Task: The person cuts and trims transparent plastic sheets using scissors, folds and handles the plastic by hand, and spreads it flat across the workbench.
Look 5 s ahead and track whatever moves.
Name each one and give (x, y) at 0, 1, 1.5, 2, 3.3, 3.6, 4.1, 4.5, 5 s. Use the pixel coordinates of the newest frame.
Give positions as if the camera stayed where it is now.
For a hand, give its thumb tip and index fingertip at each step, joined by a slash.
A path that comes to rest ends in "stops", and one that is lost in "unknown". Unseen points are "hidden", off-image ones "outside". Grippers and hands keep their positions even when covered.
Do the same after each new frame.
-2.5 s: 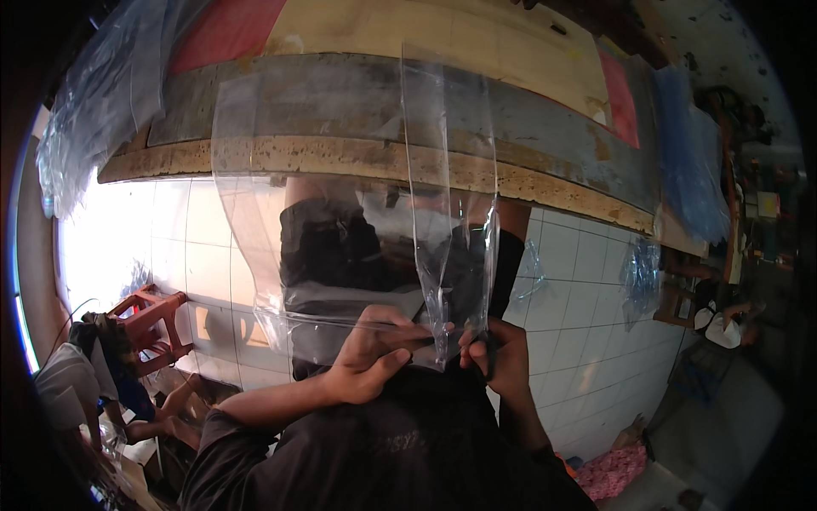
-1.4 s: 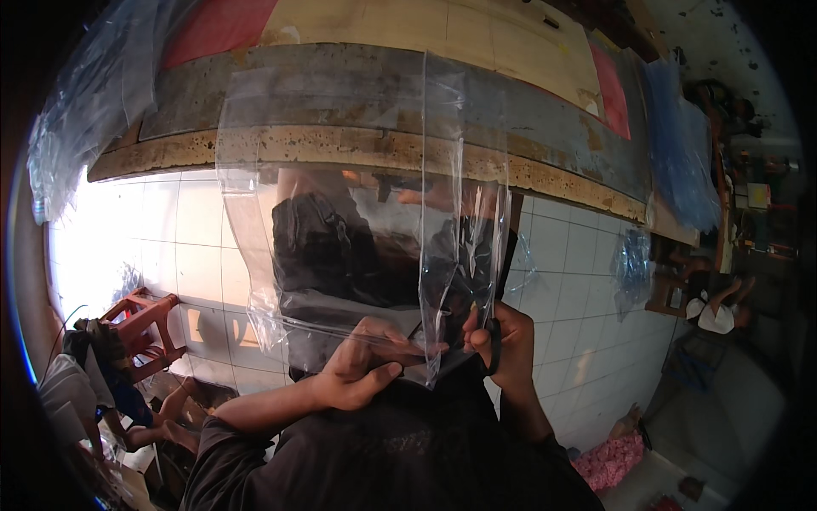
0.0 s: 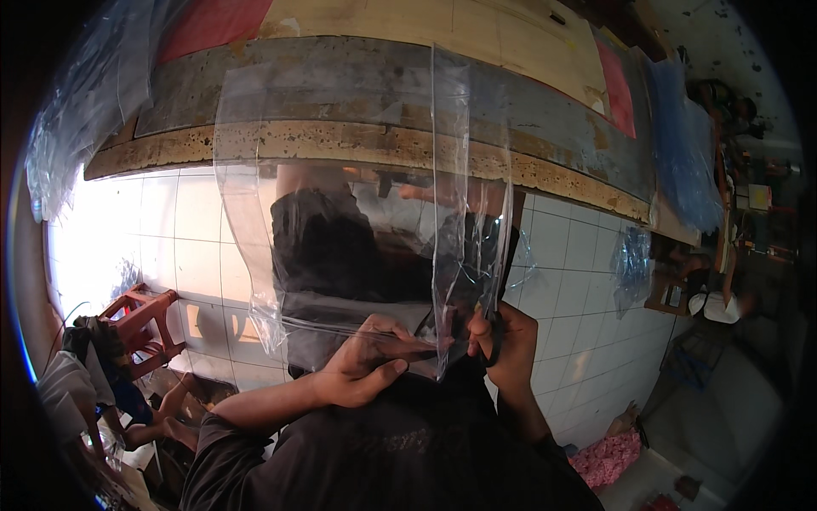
clear plastic bag: (366, 215) (360, 212) (362, 212) (374, 216) (388, 227) (389, 226) (394, 226) (394, 226) (391, 220)
black-handled scissors: (495, 307) (492, 321) (492, 308) (505, 300) (523, 273) (524, 270) (526, 275) (526, 272) (560, 264)
left hand: (401, 366)/(405, 335) (390, 366)/(392, 340) (390, 366)/(392, 341) (395, 373)/(410, 362) (400, 385)/(407, 354) (401, 386)/(410, 353) (404, 383)/(418, 362) (405, 383)/(419, 362) (398, 389)/(415, 336)
right hand: (463, 324)/(471, 321) (508, 371)/(468, 353) (501, 370)/(474, 336) (486, 339)/(479, 317) (484, 310)/(504, 298) (487, 305)/(504, 300) (496, 299)/(500, 296) (495, 295)/(502, 296) (508, 280)/(508, 271)

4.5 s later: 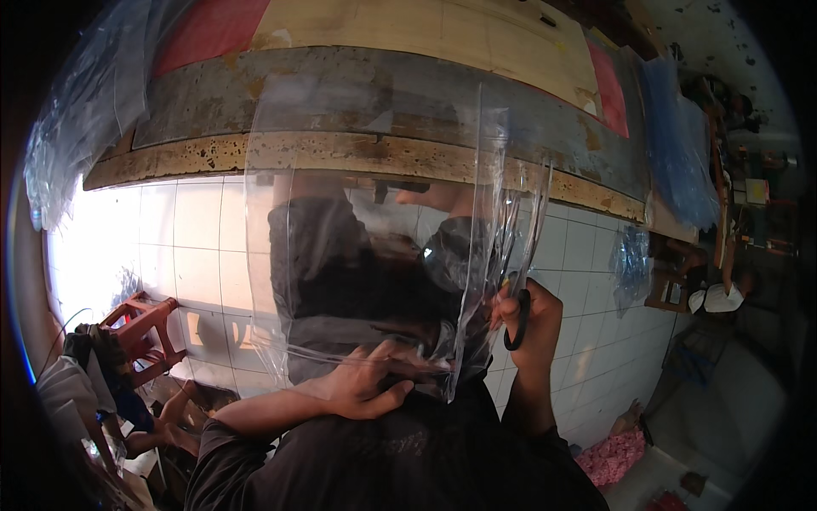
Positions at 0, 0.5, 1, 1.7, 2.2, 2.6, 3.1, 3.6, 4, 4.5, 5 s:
clear plastic bag: (389, 233) (386, 227) (388, 232) (411, 263) (431, 307) (442, 314) (433, 306) (427, 292) (419, 281) (417, 276) (407, 270)
black-handled scissors: (521, 276) (555, 267) (533, 274) (530, 261) (524, 254) (625, 241) (600, 194) (583, 220) (576, 236) (547, 222) (508, 281)
left hand: (403, 388)/(416, 367) (396, 394)/(412, 341) (257, 314)/(227, 201) (537, 186)/(505, 173) (521, 194)/(508, 175) (534, 227)/(518, 221) (541, 225)/(523, 232) (510, 205)/(493, 203) (489, 185)/(468, 185) (480, 179)/(461, 185) (463, 170)/(448, 177)
right hand: (491, 300)/(498, 299) (503, 284)/(503, 275) (477, 310)/(485, 292) (475, 305)/(484, 281) (477, 319)/(502, 261) (531, 250)/(557, 223) (547, 238)/(538, 217) (519, 254)/(524, 231) (507, 271)/(517, 245) (505, 259)/(499, 247) (483, 345)/(489, 288)

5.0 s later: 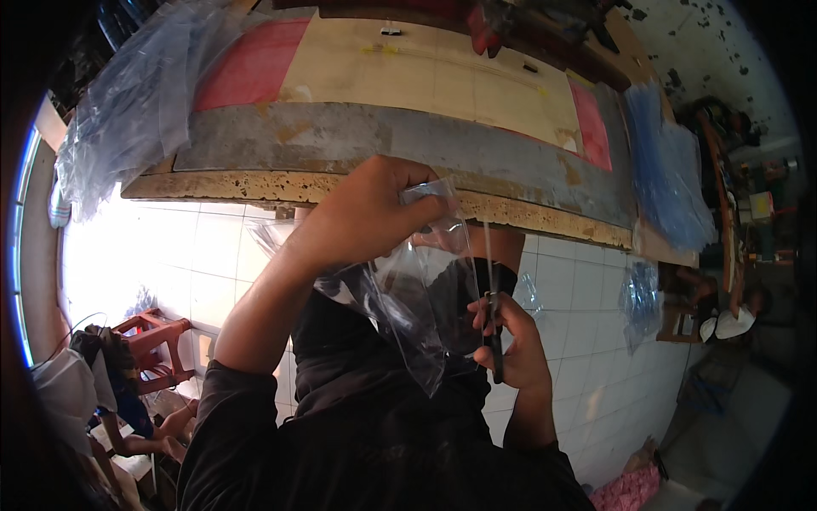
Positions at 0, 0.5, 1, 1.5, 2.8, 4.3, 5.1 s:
clear plastic bag: (400, 289) (399, 295) (396, 294) (398, 292) (421, 318) (431, 333) (433, 277)
black-handled scissors: (493, 304) (487, 310) (486, 311) (490, 309) (498, 295) (501, 280) (559, 275)
left hand: (444, 206)/(435, 213) (448, 210)/(440, 217) (447, 208)/(438, 219) (443, 207)/(435, 219) (453, 247)/(446, 250) (461, 264)/(460, 260) (419, 247)/(439, 217)
right hand: (469, 360)/(477, 312) (451, 351)/(489, 325) (454, 347)/(487, 333) (466, 340)/(486, 334) (462, 340)/(500, 322) (473, 315)/(498, 311) (502, 294)/(511, 279)

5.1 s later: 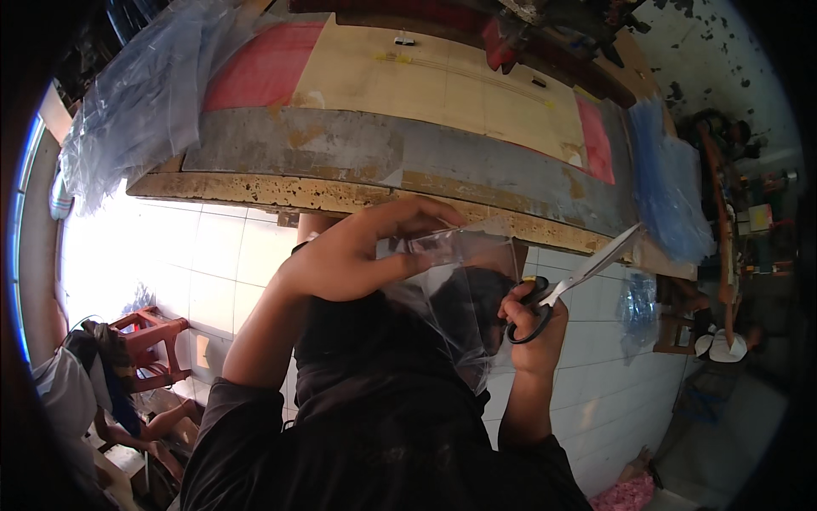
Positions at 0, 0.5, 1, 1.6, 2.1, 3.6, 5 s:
clear plastic bag: (440, 287) (450, 291) (439, 280) (411, 278) (406, 278) (406, 207) (352, 214)
black-handled scissors: (562, 287) (559, 283) (553, 301) (568, 286) (546, 314) (580, 170) (580, 171)
left hand: (430, 258)/(450, 229) (434, 285)/(450, 230) (442, 240)/(438, 201) (350, 245)/(334, 222) (327, 200)/(317, 193) (343, 122)/(338, 138) (390, 77)/(366, 73)
right hand: (506, 305)/(515, 291) (504, 305)/(514, 290) (496, 346)/(517, 278) (514, 315)/(532, 293) (505, 320)/(530, 288) (580, 186)/(593, 168) (457, 264)/(441, 265)

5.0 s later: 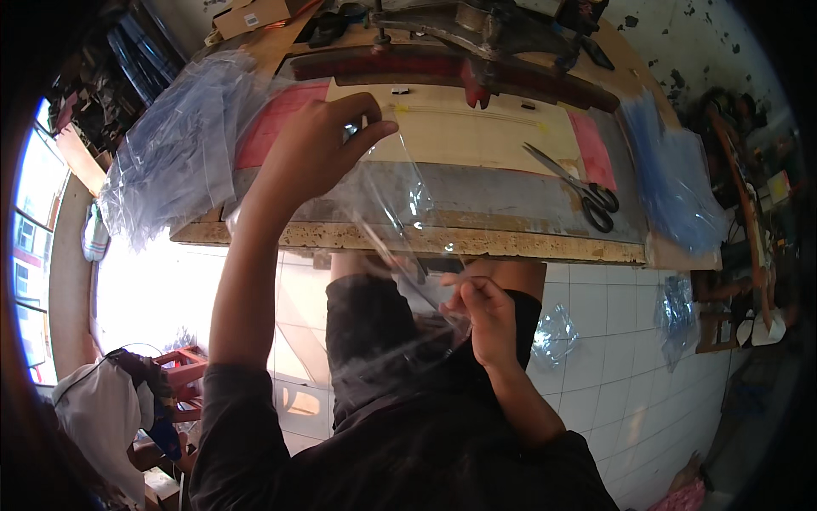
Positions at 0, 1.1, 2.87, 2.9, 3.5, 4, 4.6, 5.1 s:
clear plastic bag: (370, 249) (366, 239) (364, 248) (364, 249) (361, 245) (369, 252) (364, 245) (391, 270)
left hand: (386, 130)/(367, 129) (417, 156)/(398, 149) (414, 142)/(400, 134) (413, 140)/(398, 133) (409, 145)/(396, 139) (426, 165)/(411, 156) (423, 149)/(407, 142) (459, 207)/(439, 195)
right hand: (469, 286)/(456, 289) (450, 271)/(439, 284) (449, 266)/(437, 278) (449, 267)/(437, 278) (444, 270)/(434, 285) (440, 269)/(433, 284) (440, 266)/(434, 282) (438, 276)/(435, 287)

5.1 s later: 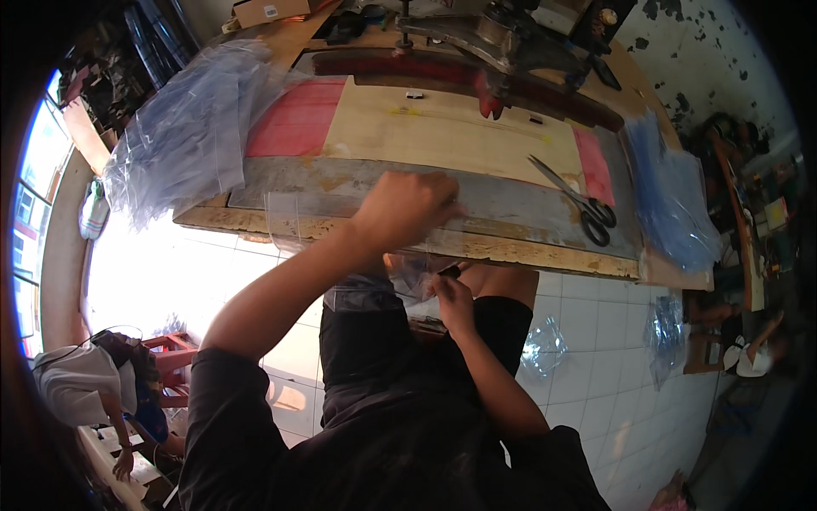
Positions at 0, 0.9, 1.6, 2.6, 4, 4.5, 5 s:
clear plastic bag: (389, 268) (360, 250) (372, 291) (367, 300) stops
black-handled scissors: (578, 199) (578, 199) (578, 199) (594, 217) (486, 330) (487, 335) (491, 340)
left hand: (461, 209)/(442, 197) (436, 414)/(434, 400) (378, 285)/(430, 298) (404, 289)/(419, 267) (394, 278)/(409, 267) stops
right hand: (434, 277)/(430, 289) (454, 317)/(441, 327) (463, 364)/(458, 376) (606, 237)/(609, 219) (475, 368)/(495, 342) (469, 367)/(491, 352) (473, 367)/(493, 355)

